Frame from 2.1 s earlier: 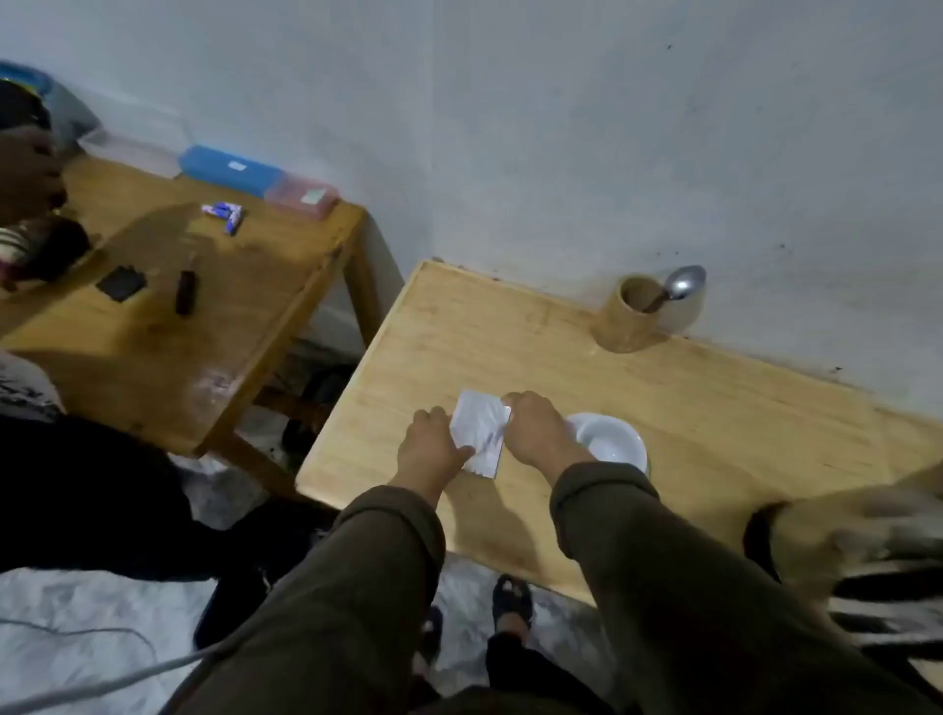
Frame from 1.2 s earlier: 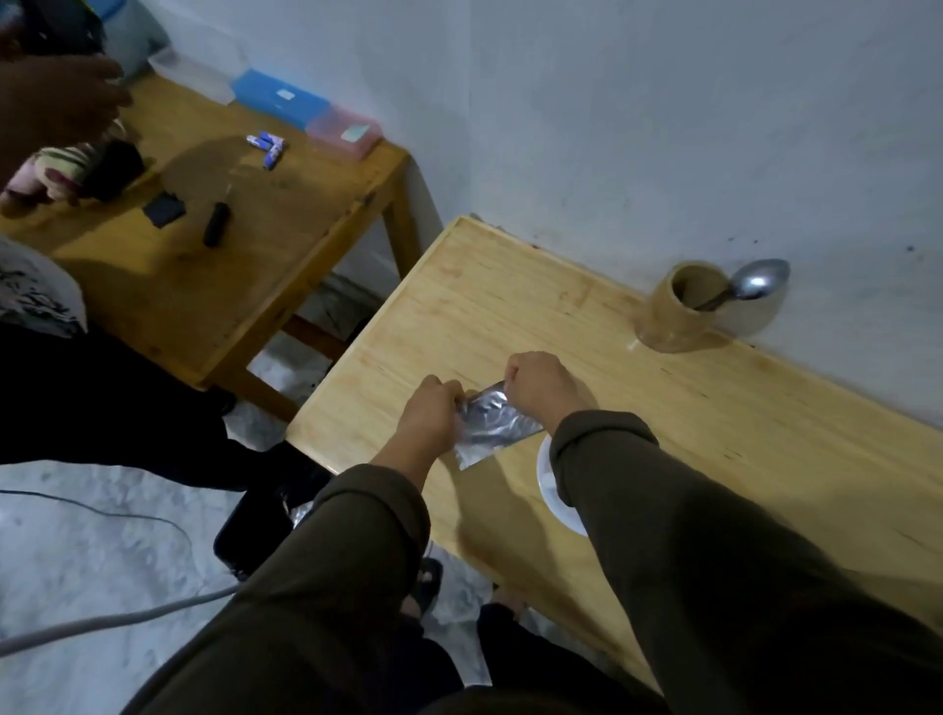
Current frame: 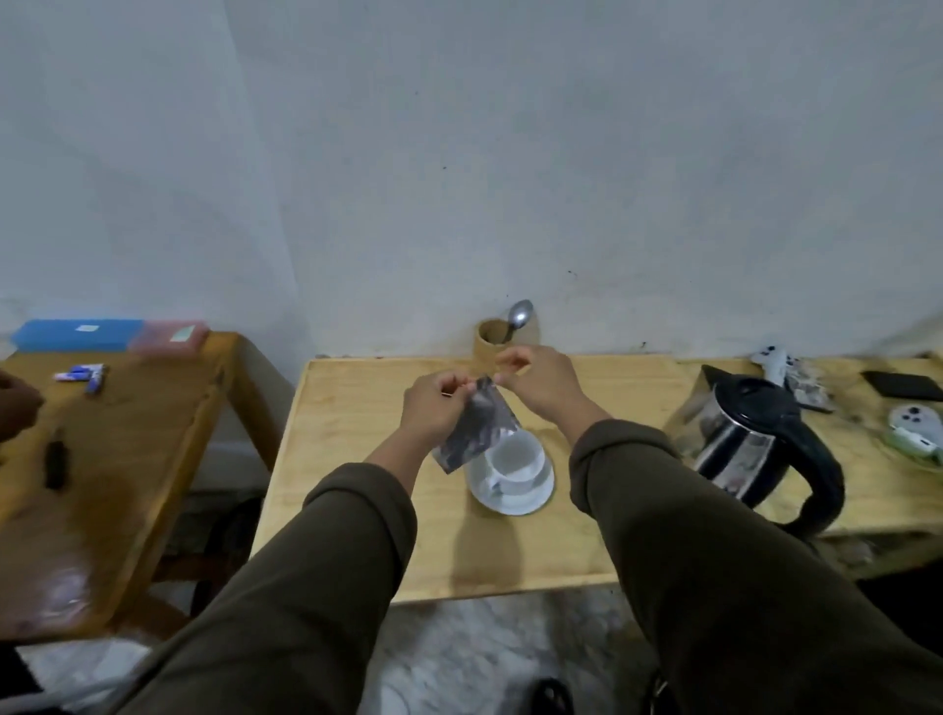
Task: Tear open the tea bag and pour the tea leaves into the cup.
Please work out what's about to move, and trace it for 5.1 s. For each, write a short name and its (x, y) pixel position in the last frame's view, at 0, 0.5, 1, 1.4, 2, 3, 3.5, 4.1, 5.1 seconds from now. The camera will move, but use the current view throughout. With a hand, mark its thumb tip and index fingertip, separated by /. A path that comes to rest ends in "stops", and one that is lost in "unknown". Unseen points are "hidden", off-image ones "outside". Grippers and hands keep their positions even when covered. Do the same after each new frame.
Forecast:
silver foil tea sachet: (476, 429) (508, 431) (517, 426) (514, 426) (495, 427) (511, 459) (510, 442) (515, 430) (517, 430)
left hand: (470, 383)/(477, 387) (513, 384)/(513, 394) (511, 386)/(526, 393) (506, 380)/(523, 383) (486, 388)/(483, 395) (494, 443)/(479, 452) (478, 419)/(487, 436) (485, 436)/(498, 436) (495, 435)/(505, 438)
right hand: (495, 376)/(498, 359) (527, 383)/(525, 381) (536, 375)/(528, 378) (527, 377)/(526, 382) (556, 413)/(553, 413) (551, 461)/(528, 446) (540, 444)/(551, 447) (544, 432)/(551, 434) (545, 429)/(546, 433)

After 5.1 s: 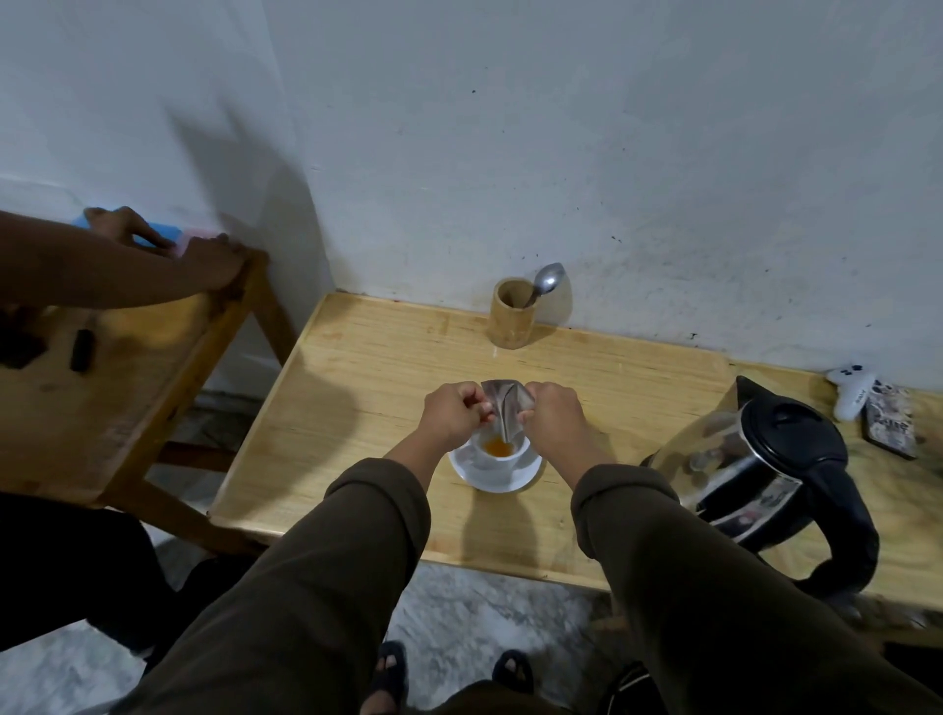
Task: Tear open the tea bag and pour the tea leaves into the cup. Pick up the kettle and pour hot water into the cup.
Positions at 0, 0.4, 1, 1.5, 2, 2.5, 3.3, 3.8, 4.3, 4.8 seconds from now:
silver foil tea sachet: (504, 407) (500, 407) (449, 413) (412, 480) stops
steel electric kettle with black handle: (763, 481) (763, 481) (763, 481) (763, 481) (763, 481) (729, 475) (672, 454) (631, 462) stops
left hand: (479, 407)/(484, 413) (476, 402)/(481, 407) (419, 417)/(424, 409) (382, 473)/(390, 466) (481, 481)/(473, 449) (497, 483)/(473, 455) (505, 476)/(471, 447) (487, 469)/(471, 447) stops
right hand: (534, 413)/(531, 417) (527, 408)/(531, 414) (488, 419)/(482, 413) (492, 486)/(489, 447) (562, 488)/(563, 440) (799, 535)/(863, 491) (767, 428)/(760, 412) (664, 395)/(657, 377) (651, 396)/(647, 380) (655, 398)/(648, 385)

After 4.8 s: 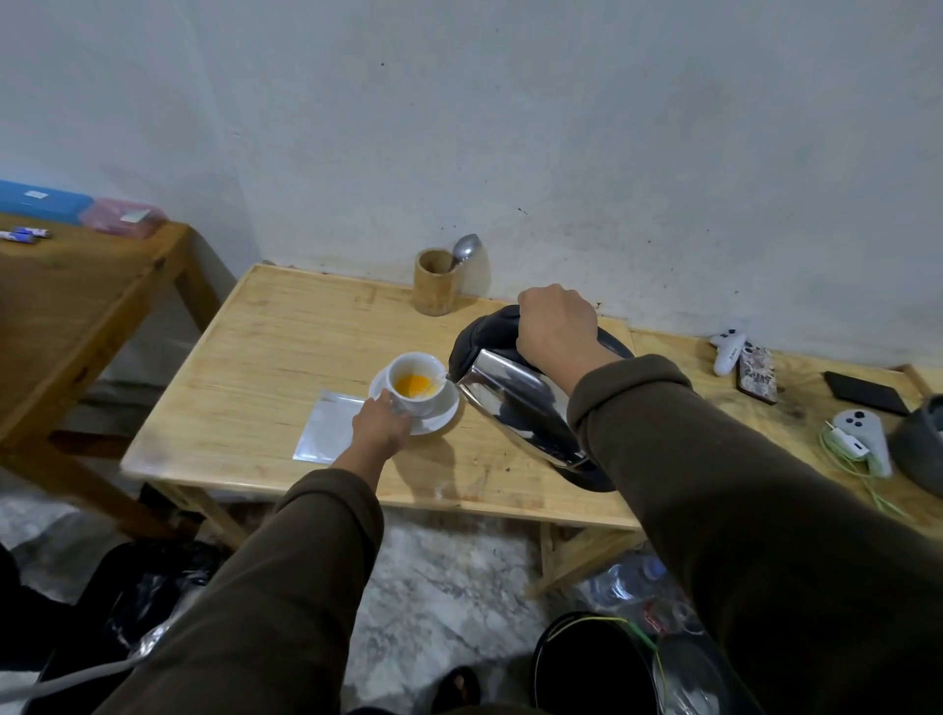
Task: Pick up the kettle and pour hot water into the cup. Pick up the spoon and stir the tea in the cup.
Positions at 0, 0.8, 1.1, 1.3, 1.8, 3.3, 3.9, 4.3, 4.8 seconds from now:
steel electric kettle with black handle: (530, 398) (533, 395) (534, 395) (533, 395) (533, 394) (612, 401) (608, 401) (584, 456) (584, 456)
left hand: (402, 409)/(392, 392) (402, 407)/(391, 390) (402, 409)/(391, 391) (403, 415)/(391, 390) (404, 413)/(390, 387) (432, 428)/(381, 391) (417, 432)/(380, 390) (404, 410)/(388, 396) (377, 394)/(377, 392)
right hand: (534, 320)/(531, 312) (534, 308)/(528, 303) (535, 308)/(527, 304) (533, 309)/(525, 301) (529, 309)/(523, 302) (674, 426)/(678, 416) (653, 441)/(674, 439) (577, 444)/(621, 461) (489, 324)/(490, 335)

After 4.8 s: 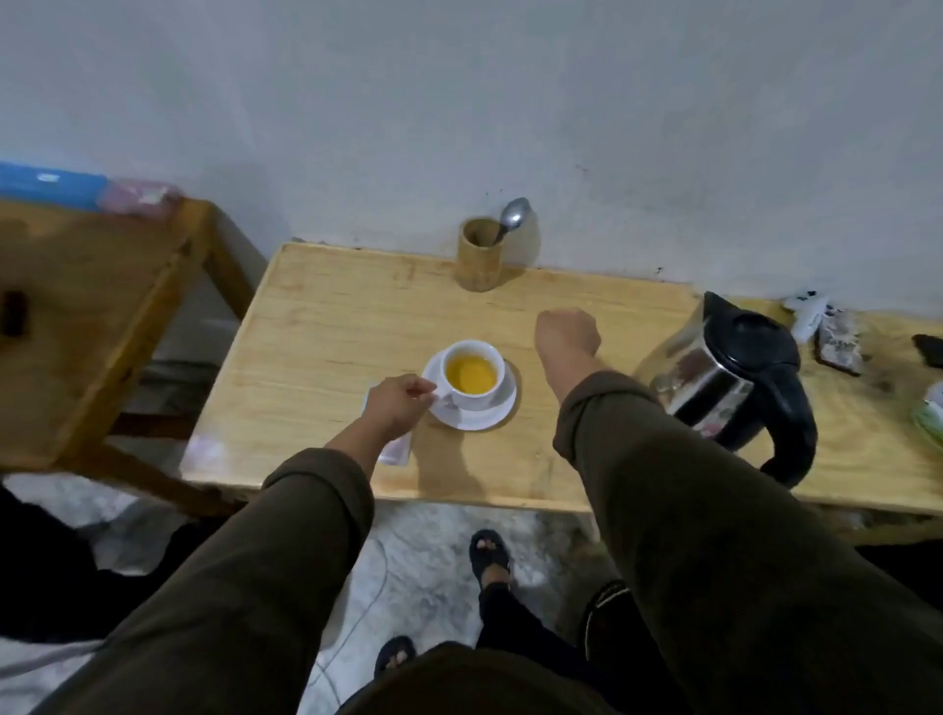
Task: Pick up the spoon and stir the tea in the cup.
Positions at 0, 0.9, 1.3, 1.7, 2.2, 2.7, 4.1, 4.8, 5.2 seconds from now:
metal spoon: (505, 226) (510, 226) (512, 228) (513, 213) (516, 193) (489, 318) (490, 354) (491, 348) (484, 357)
right hand: (561, 315)/(558, 325) (512, 215)/(525, 216) (515, 217)/(515, 222) unknown

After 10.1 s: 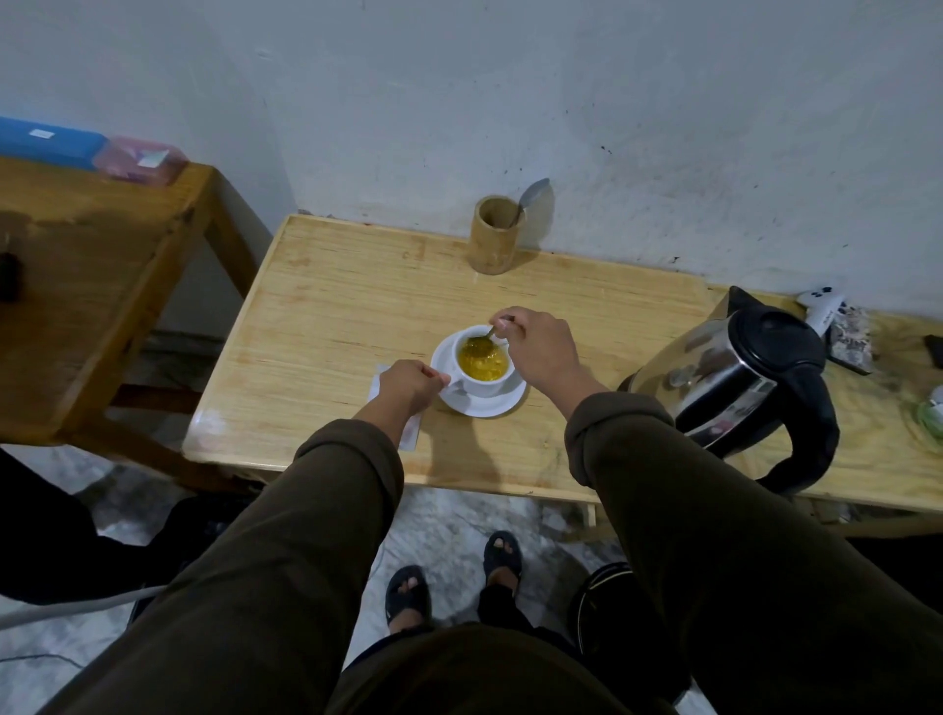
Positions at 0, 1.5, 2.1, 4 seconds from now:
metal spoon: (494, 332) (502, 342) (504, 359) (547, 402)
right hand: (506, 319)/(491, 326) (513, 316)/(502, 328) (509, 341)/(504, 356) (551, 430)/(551, 429)

